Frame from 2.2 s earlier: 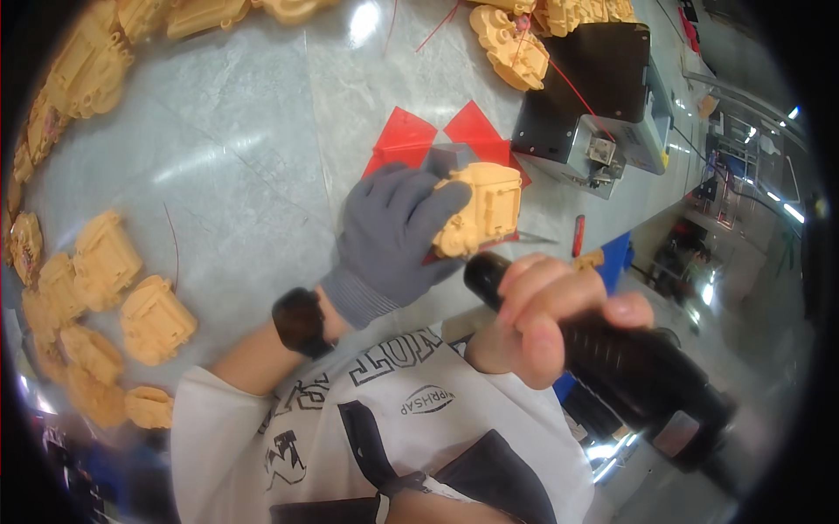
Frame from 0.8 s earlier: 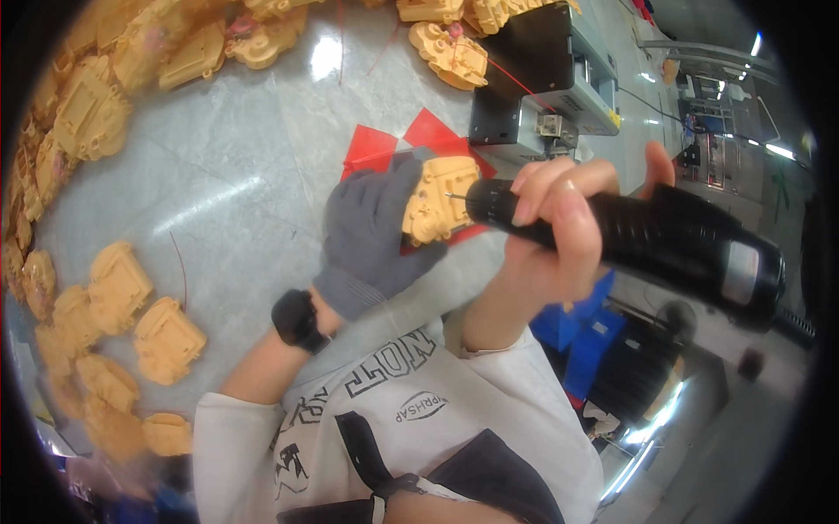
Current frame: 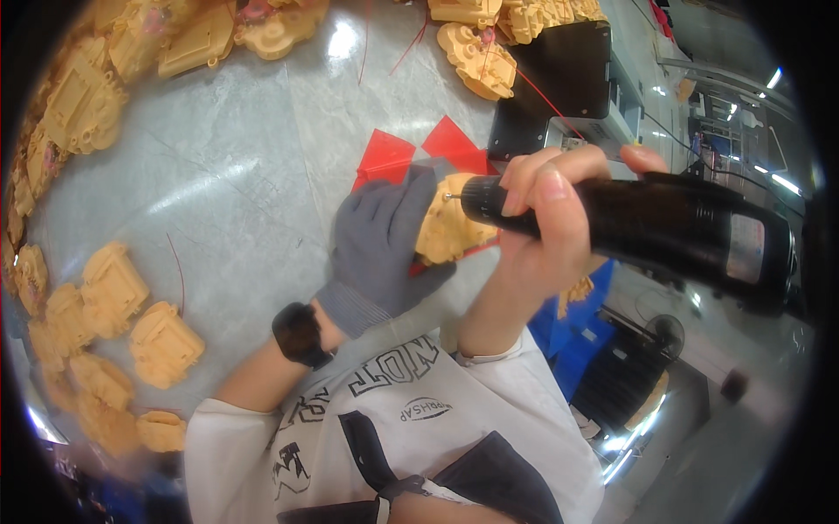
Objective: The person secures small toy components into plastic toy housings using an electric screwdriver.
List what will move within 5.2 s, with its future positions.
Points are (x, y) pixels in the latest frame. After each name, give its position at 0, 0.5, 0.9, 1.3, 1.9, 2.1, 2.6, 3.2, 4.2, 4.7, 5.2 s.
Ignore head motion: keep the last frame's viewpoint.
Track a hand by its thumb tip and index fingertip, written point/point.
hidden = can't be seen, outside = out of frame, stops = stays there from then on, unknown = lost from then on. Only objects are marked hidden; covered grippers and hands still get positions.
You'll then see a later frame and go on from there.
black electric screwdriver: (632, 223) (626, 204) (612, 334) (608, 314) (603, 305) (605, 310) (606, 338) (647, 300) (639, 306) (626, 287) (668, 268)
yellow plastic toy housing: (455, 217) (446, 215) (453, 200) (153, 351) (105, 347) stops
yellow plastic toy housing: hidden hidden hidden hidden hidden hidden (458, 225) (465, 203) (455, 213) (451, 214) (456, 219)
left hand: (436, 258)/(431, 171) (438, 258)/(429, 172) (463, 240)/(456, 174) (147, 382)/(106, 363) (36, 254)/(19, 235) unknown
right hand: (546, 171)/(623, 137) (564, 175)/(630, 133) (632, 335)/(658, 313) (628, 307)/(647, 283) (618, 293)/(628, 270) (616, 302)/(632, 278) (607, 328)/(628, 312) (654, 282)/(675, 270) (599, 277)/(656, 236) (570, 253)/(636, 239) (662, 230)/(691, 225)

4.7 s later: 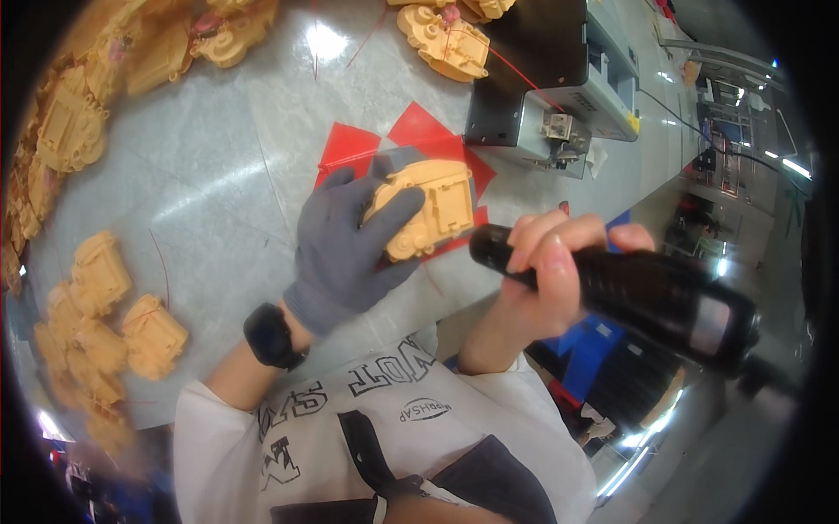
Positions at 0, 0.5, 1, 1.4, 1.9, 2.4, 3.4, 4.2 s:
black electric screwdriver: (616, 284) (674, 260) (637, 332) (580, 363) (564, 362) (685, 232) (613, 207) (636, 280)
yellow plastic toy housing: (423, 208) (427, 212) (427, 207) (429, 210) (432, 210) (428, 210) (432, 214) (451, 198)
left hand: (400, 256)/(411, 196) (400, 251)/(399, 189) (402, 247)/(401, 185) (405, 248)/(402, 186) (408, 252)/(406, 190) (405, 249)/(402, 189) (416, 248)/(390, 171) (434, 235)/(465, 176)
right hand: (545, 244)/(628, 224) (665, 215)/(700, 209) (602, 319)/(683, 272) (479, 324)/(601, 293) (443, 313)/(553, 298) (671, 189)/(710, 189) (485, 161)/(590, 118) (649, 262)/(669, 236)

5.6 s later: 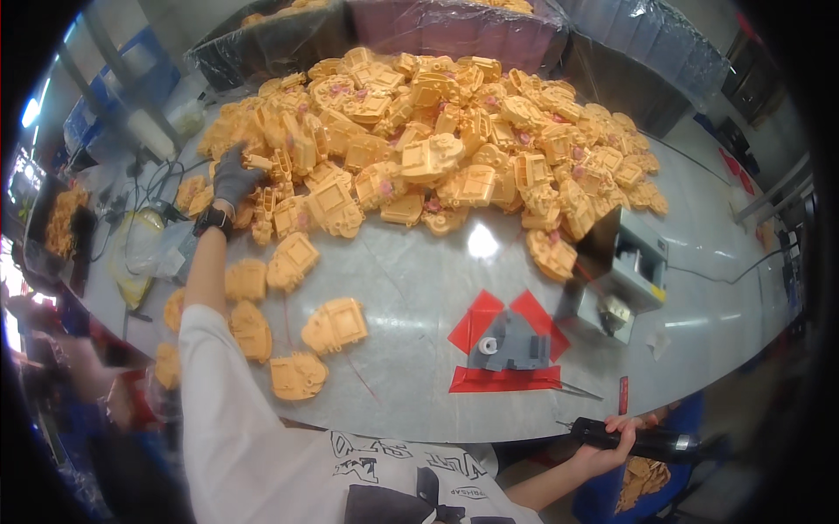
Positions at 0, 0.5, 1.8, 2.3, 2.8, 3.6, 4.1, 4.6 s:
yellow plastic toy housing: (261, 162) (377, 218) (538, 345) (525, 347) (523, 344) (534, 329) (531, 342) (523, 353)
left hand: (255, 171)/(246, 148) (362, 181)/(366, 175) (511, 381)/(542, 344) (509, 380)/(534, 349) (497, 369)/(522, 318) (513, 348)/(529, 320) (511, 372)/(531, 341) (497, 387)/(518, 387)

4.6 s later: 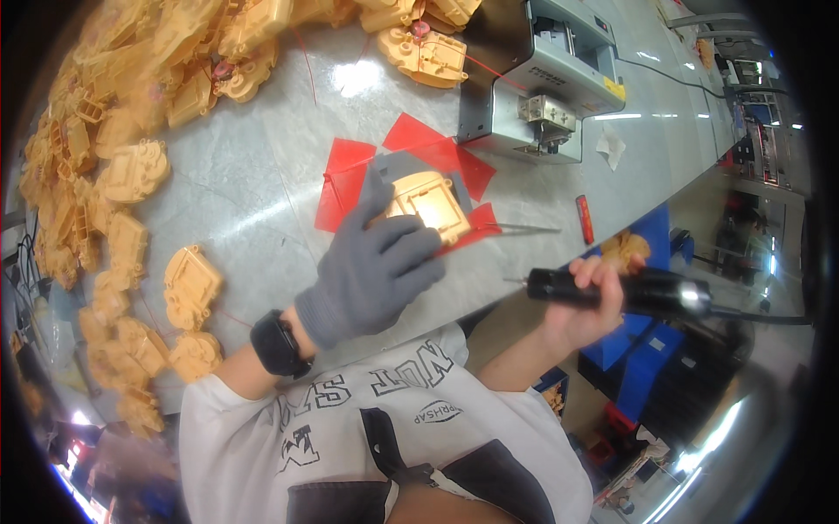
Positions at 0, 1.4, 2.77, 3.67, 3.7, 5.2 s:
black electric screwdriver: (619, 291) (616, 305) (669, 133) (590, 247) (589, 241) (539, 326)
left hand: (407, 271)/(434, 266) (423, 258)/(422, 172) (413, 244)/(380, 181) (401, 259)/(385, 185) stops
right hand: (611, 276)/(636, 248) (608, 290)/(634, 260) (622, 96)/(672, 93) (512, 199)/(596, 149) (512, 199)/(596, 152) (463, 288)/(574, 213)

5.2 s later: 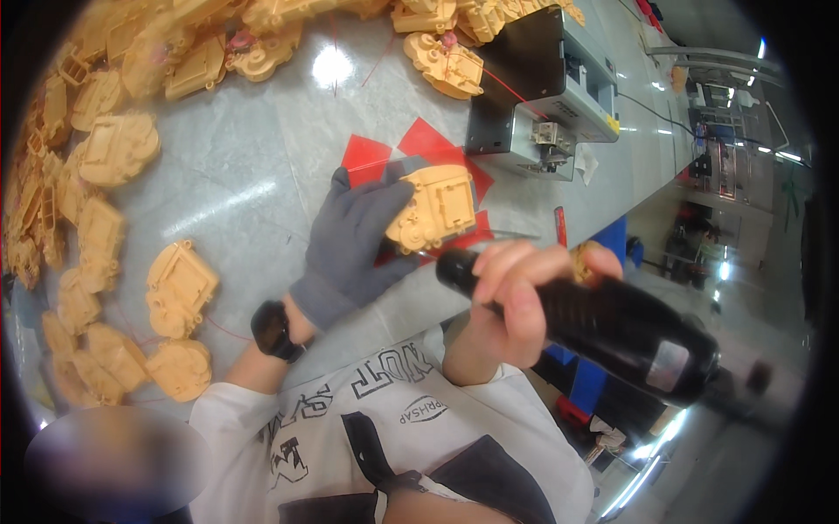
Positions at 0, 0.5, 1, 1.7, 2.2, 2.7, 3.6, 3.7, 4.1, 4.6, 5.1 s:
black electric screwdriver: (583, 321) (565, 305) (649, 281) (659, 247) (628, 257) (604, 203) (589, 243) (610, 308) (611, 307) (595, 282) (596, 309)
yellow plastic toy housing: (430, 208) (431, 207) (432, 212) (429, 208) (433, 210) (431, 211) (427, 204) (442, 206) (187, 267) (134, 295) (140, 298)
left hand: (406, 258)/(407, 185) (408, 256)/(408, 190) (412, 261)/(410, 192) (409, 255)/(396, 161) (413, 258)/(401, 169) (414, 256)/(398, 171) (428, 234)/(395, 168) (443, 220)/(417, 166) (202, 280)/(157, 238) (154, 293)/(132, 277) (116, 169)/(121, 140)
right hand: (519, 293)/(609, 238) (451, 273)/(545, 238) (620, 244)/(683, 228) (638, 193)/(695, 191) (601, 217)/(650, 195) (523, 158)/(596, 113) (563, 219)/(614, 190) (616, 285)/(651, 256) (612, 287)/(639, 261) (589, 264)/(613, 243) (593, 295)/(602, 281)

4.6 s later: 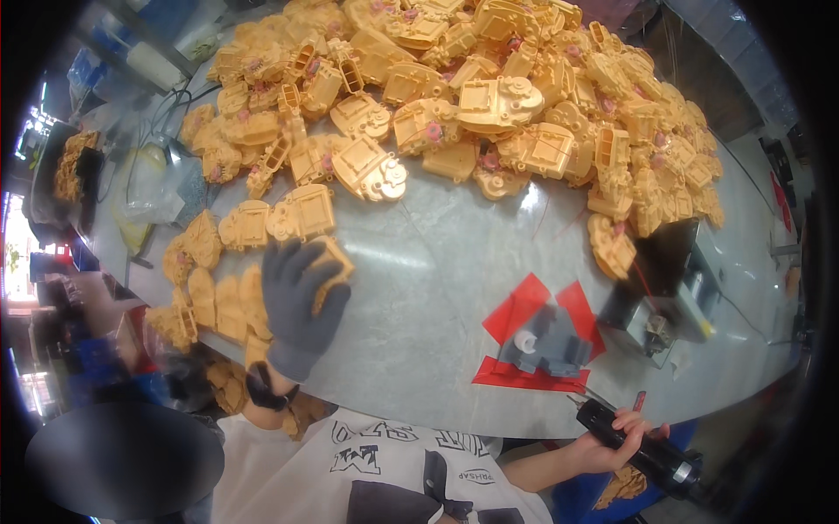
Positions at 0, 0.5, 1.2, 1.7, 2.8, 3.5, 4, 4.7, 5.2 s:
black electric screwdriver: (638, 445) (629, 470) (620, 486) (623, 481) (714, 365) (705, 373) (651, 428) (654, 411) (652, 407)
yellow plastic toy housing: (367, 168) (394, 176) (565, 331) (560, 336) (558, 343) stops
left hand: (341, 282)/(337, 260) (375, 188)/(394, 175) (548, 345)/(571, 308) (555, 328)/(575, 301) (537, 351)/(556, 321) (524, 341)/(550, 322) (533, 345)/(555, 324) stops
right hand: (640, 428)/(665, 420) (632, 458)/(644, 450) (622, 467)/(644, 462) (622, 463)/(645, 457) (696, 337)/(719, 335) (688, 348)/(715, 346) (629, 396)/(680, 384) (624, 377)/(672, 372) (620, 377)/(671, 369)

